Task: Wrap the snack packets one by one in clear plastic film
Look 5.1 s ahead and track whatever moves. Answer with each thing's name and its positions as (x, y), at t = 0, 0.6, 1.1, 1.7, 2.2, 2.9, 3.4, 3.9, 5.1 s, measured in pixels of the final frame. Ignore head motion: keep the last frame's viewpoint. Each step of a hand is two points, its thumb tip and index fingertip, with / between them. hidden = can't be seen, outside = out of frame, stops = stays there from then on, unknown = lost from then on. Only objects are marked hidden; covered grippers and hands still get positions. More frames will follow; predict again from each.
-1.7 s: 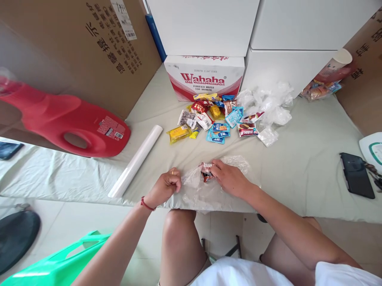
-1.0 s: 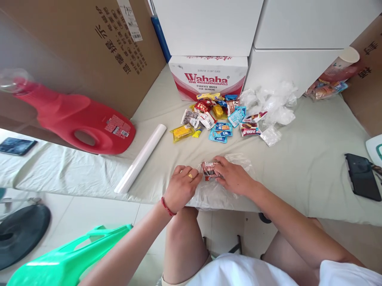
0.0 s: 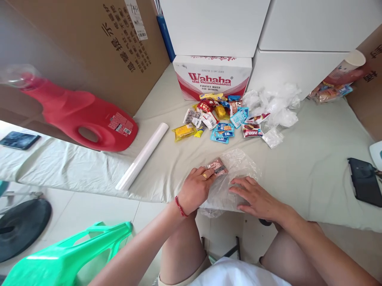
red-brown snack packet: (217, 168) (210, 169) (207, 170) (210, 173) (208, 179) (206, 179) (205, 175) (209, 176) (318, 143)
clear plastic film sheet: (230, 183) (219, 183) (207, 180) (203, 172) (202, 176) (202, 177) (213, 183) (213, 182) (319, 136)
left hand: (210, 180)/(218, 176) (203, 182)/(216, 181) (201, 188)/(193, 174) (169, 165)/(167, 165) (201, 174)/(189, 174) (198, 167)/(188, 162) (211, 194)/(216, 181) (212, 179)/(197, 170) (246, 175)/(256, 175)
right hand: (238, 203)/(229, 191) (216, 167)/(214, 169) (211, 165)/(210, 167) (210, 163)/(213, 167) (206, 169)/(211, 174) (209, 178)/(203, 177) (217, 178)/(214, 169) (224, 185)/(224, 188) (321, 144)/(325, 145)

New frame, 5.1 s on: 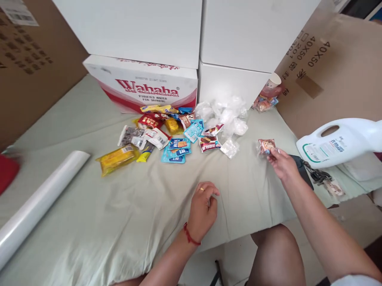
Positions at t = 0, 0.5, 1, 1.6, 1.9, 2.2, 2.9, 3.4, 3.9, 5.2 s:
red-brown snack packet: (266, 147) (268, 117) (269, 113) stops
clear plastic film sheet: (265, 148) (265, 115) (260, 111) (260, 111) (260, 111) hidden hidden hidden hidden hidden
clear plastic film sheet: (230, 148) (230, 148) (230, 148) (229, 147) (208, 165) (193, 174) (197, 176) (206, 187) (208, 178) (217, 189)
left hand: (209, 199)/(219, 197) (204, 191)/(213, 190) (189, 207)/(193, 212) (197, 189)/(203, 191) (209, 185)/(191, 168) (182, 175)/(187, 183) (180, 170)/(179, 183) (189, 172)/(189, 183) (191, 175)/(189, 177) (198, 177)/(203, 177)
right hand: (268, 148)/(271, 148) (270, 110)/(270, 109) (262, 119)/(266, 123) (231, 145)/(232, 147) (205, 169)/(211, 172) (203, 175)/(207, 177) (211, 181)/(213, 172) (216, 175)/(218, 176) (221, 170)/(226, 171) (220, 172)/(223, 174)

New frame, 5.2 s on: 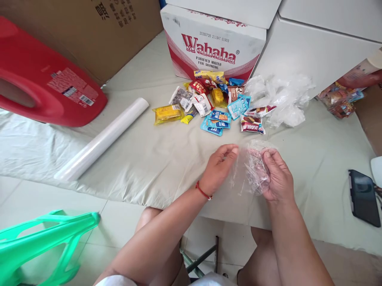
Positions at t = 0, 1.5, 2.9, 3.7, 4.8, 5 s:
clear plastic film sheet: (251, 169) (244, 164) (249, 168) (227, 165) (233, 155) (229, 152)
left hand: (238, 149)/(240, 152) (221, 147)/(212, 148) (227, 152)/(219, 147) (215, 149)/(210, 154) (197, 141)/(194, 147) (199, 141)/(196, 147)
right hand: (265, 151)/(264, 157) (272, 153)/(274, 157) (235, 165)/(233, 166) (238, 156)/(241, 160) (280, 152)/(279, 146) (246, 163)/(243, 144)

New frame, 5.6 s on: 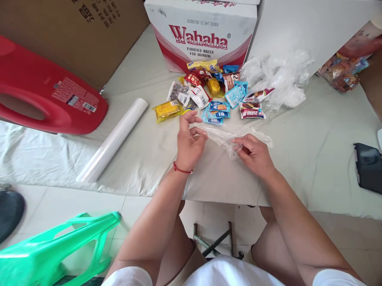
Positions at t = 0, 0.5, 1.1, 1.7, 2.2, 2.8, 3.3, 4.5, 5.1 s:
clear plastic film sheet: (232, 141) (231, 147) (237, 157) (240, 158) (235, 156) (221, 157) (223, 161) (228, 169) (226, 163)
left hand: (206, 136)/(198, 114) (209, 153)/(220, 154) (212, 144)/(217, 149) (211, 163)/(209, 137) (204, 157)/(208, 127) (176, 141)/(171, 119) (215, 143)/(223, 142) (227, 154)/(227, 147) (225, 147)/(222, 135)
right hand: (236, 148)/(230, 143) (244, 148)/(240, 148) (258, 155)/(255, 154) (287, 177)/(282, 177) (223, 149)/(219, 145) (191, 178)/(186, 162) (198, 187)/(190, 173) (231, 128)/(227, 124) (235, 114)/(231, 115)

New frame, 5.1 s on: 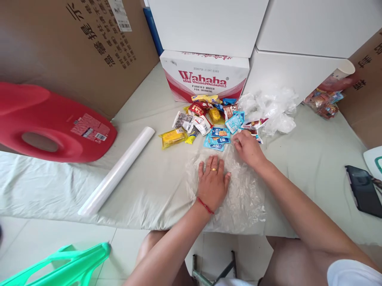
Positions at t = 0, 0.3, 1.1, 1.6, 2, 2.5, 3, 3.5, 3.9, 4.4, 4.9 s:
white and red snack packet: (201, 125) (201, 125) (201, 125) (217, 114) (227, 114) (238, 121) stops
clear packet of dark snacks: (183, 122) (183, 122) (183, 122) (183, 122) (183, 122) (185, 122) (248, 150) (224, 170) (228, 170) (223, 169) (224, 172)
left hand: (228, 173)/(224, 160) (225, 171)/(223, 157) (220, 164)/(214, 153) (210, 163)/(206, 152) (216, 163)/(208, 150) (216, 162)/(208, 149) (218, 163)/(210, 150) (207, 162)/(208, 151) (211, 163)/(208, 150) (207, 159)/(206, 150) (211, 163)/(206, 150)
right hand: (236, 142)/(232, 142) (229, 185)/(229, 164) (212, 130)/(212, 126) (215, 117)/(216, 115) (225, 118)/(224, 111) (190, 120)/(192, 118) (256, 147)/(258, 146) (223, 176)/(222, 162) (229, 178)/(225, 165) (222, 179)/(217, 166) (210, 134)/(207, 131)

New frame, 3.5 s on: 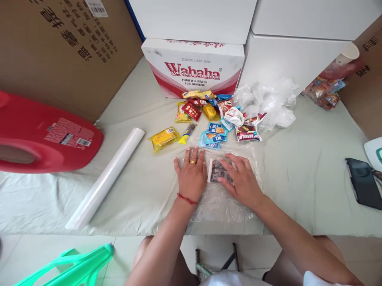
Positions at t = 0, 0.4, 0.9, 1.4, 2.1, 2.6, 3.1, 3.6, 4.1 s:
dark blue cookie packet: (224, 97) (224, 97) (224, 97) (224, 97) (212, 101) (221, 98) (220, 172) (218, 171) (225, 171)
right hand: (219, 177)/(218, 162) (226, 178)/(222, 164) (219, 180)/(213, 167) (204, 133)/(201, 129) (214, 107)/(213, 102) (226, 103)/(224, 99) (227, 184)/(224, 176) (222, 179)/(214, 172) (224, 143)/(221, 135)

